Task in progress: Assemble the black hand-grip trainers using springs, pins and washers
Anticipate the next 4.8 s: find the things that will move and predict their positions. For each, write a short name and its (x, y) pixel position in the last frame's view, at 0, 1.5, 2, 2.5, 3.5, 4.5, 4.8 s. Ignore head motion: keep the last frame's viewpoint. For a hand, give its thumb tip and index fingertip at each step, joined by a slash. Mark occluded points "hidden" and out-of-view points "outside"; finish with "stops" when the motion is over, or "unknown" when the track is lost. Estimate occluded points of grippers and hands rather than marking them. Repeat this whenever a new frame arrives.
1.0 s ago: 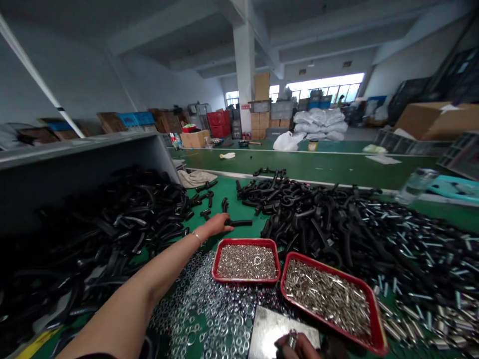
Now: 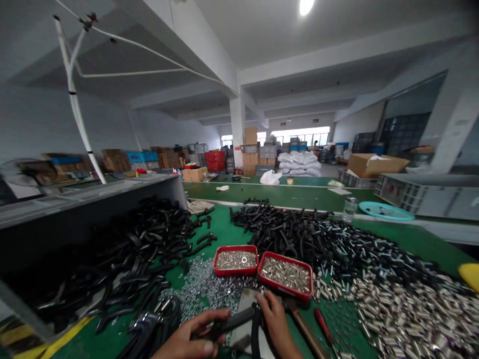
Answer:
black hand-grip trainer: (256, 324) (255, 324) (263, 341) (256, 322) (259, 325) stops
black plastic grip handle: (231, 323) (249, 297) (260, 318) (242, 314) hidden hidden hidden
left hand: (212, 344)/(227, 316) (251, 302)/(253, 296) (262, 322)/(261, 313) (266, 266)/(265, 269) (254, 302)/(255, 303) (255, 306)/(256, 309) (256, 306)/(257, 309)
right hand: (259, 294)/(261, 305) (256, 301)/(260, 315) (260, 322)/(257, 322) (281, 270)/(283, 271) (273, 294)/(274, 302) (274, 305)/(275, 303) (305, 338)/(311, 342)

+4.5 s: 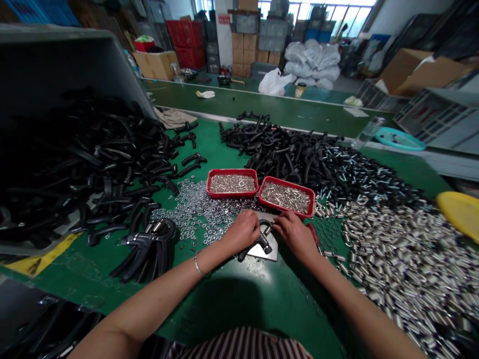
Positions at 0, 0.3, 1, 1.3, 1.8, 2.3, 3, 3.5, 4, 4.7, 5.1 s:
black hand-grip trainer: (260, 239) (261, 238) (260, 241) (262, 240) (263, 238) (263, 239) (265, 235) (258, 228) (259, 232) (258, 233) (257, 237)
wooden-handled hammer: hidden (297, 237) (299, 237) (306, 240) (303, 243) (303, 250) (305, 255) (322, 278) stops
red-handled screwdriver: (314, 235) (314, 235) (314, 235) (314, 235) (314, 235) (314, 235) (314, 235) (314, 233) (327, 214) (272, 208) (263, 209)
left hand: (257, 226)/(259, 229) (259, 227)/(259, 229) (261, 227)/(259, 228) (263, 228)/(261, 230) (262, 231)/(260, 233) (258, 242)/(256, 213) (261, 242)/(258, 212) (243, 229)/(243, 225) (255, 237)/(253, 223) stops
right hand: (277, 226)/(277, 224) (300, 247)/(305, 249) (304, 247)/(299, 239) (305, 247)/(302, 236) (303, 251)/(299, 240) (295, 249)/(281, 232) (302, 261)/(296, 243) (310, 234)/(316, 240) (316, 215)/(315, 215) (267, 208)/(269, 210) (252, 211)/(258, 212)

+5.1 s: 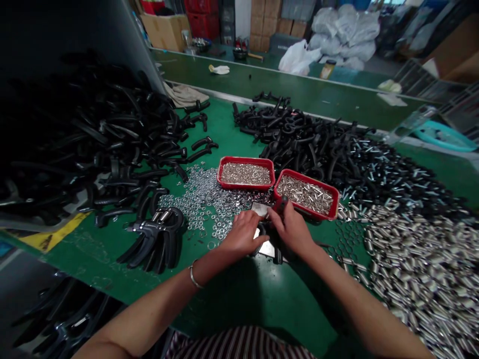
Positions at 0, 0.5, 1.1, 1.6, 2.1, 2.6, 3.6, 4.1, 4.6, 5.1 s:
black hand-grip trainer: (271, 237) (269, 235) (270, 237) (274, 236) (279, 238) (283, 241) (276, 239) (270, 239) (268, 236) (266, 236)
black plastic grip handle: hidden (255, 246) (257, 247) (258, 247) (265, 247) (271, 247) (259, 251) (258, 247) stops
red-handled screwdriver: (281, 208) (297, 212) (305, 202) (336, 235) (330, 238) stops
right hand: (269, 210)/(274, 210) (290, 214)/(291, 214) (303, 197)/(293, 209) (334, 239)/(338, 238) unknown

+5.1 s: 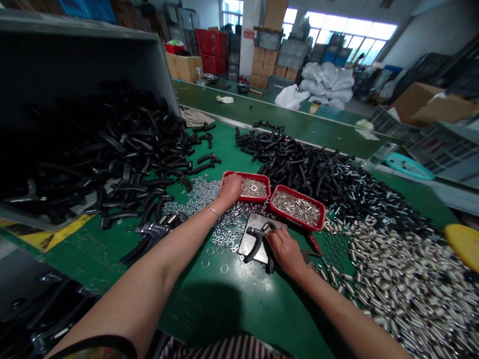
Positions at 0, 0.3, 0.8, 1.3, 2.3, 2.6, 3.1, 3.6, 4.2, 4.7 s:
black hand-grip trainer: (262, 241) (261, 240) (260, 239) (261, 245) (267, 241) (266, 242) (268, 242) (271, 241) stops
wooden-handled hammer: (311, 266) (311, 266) (311, 266) (319, 267) (336, 269) (302, 260) (300, 263) (318, 263) (318, 260) (316, 249)
left hand: (242, 184)/(241, 185) (243, 184)/(243, 184) (258, 203)/(257, 204) (257, 238)/(257, 239) (245, 226)/(245, 227) (253, 225)/(253, 227) (259, 219)/(260, 220) (271, 219)/(271, 222) (269, 220)/(269, 222) (272, 232)/(271, 225)
right hand: (267, 238)/(268, 240) (267, 237)/(268, 239) (270, 234)/(269, 236) (268, 237)/(264, 240) (326, 266)/(325, 272) (308, 273)/(302, 285) (303, 267)/(305, 283) (313, 267)/(309, 271) (318, 261)/(313, 275) (315, 253)/(306, 247)

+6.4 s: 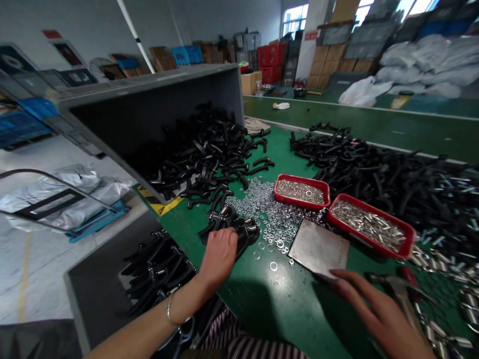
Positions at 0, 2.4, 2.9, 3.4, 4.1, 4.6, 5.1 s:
bunch of assembled hand-grip trainers: (232, 229) (245, 254) (213, 261) (120, 274) (148, 263) (157, 260) (148, 254)
right hand: (339, 288)/(332, 280) (245, 220)/(235, 233) (200, 234)/(196, 243) unknown

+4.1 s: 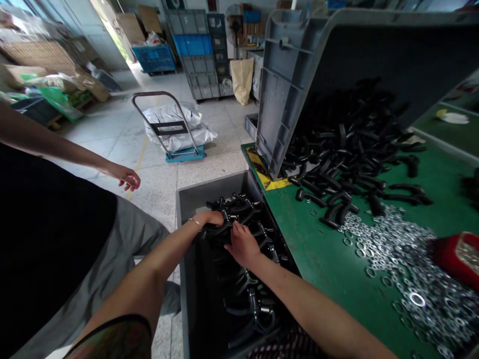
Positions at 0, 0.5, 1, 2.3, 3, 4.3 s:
bunch of assembled hand-grip trainers: (227, 221) (234, 224) (240, 221) hidden hidden hidden
left hand: (226, 228)/(222, 228) (230, 228)/(227, 227) (242, 215)/(243, 212) (411, 278)/(401, 276) (418, 268)/(408, 259) (454, 297)/(451, 295)
right hand: (225, 246)/(229, 230) (244, 270)/(238, 253) outside unknown

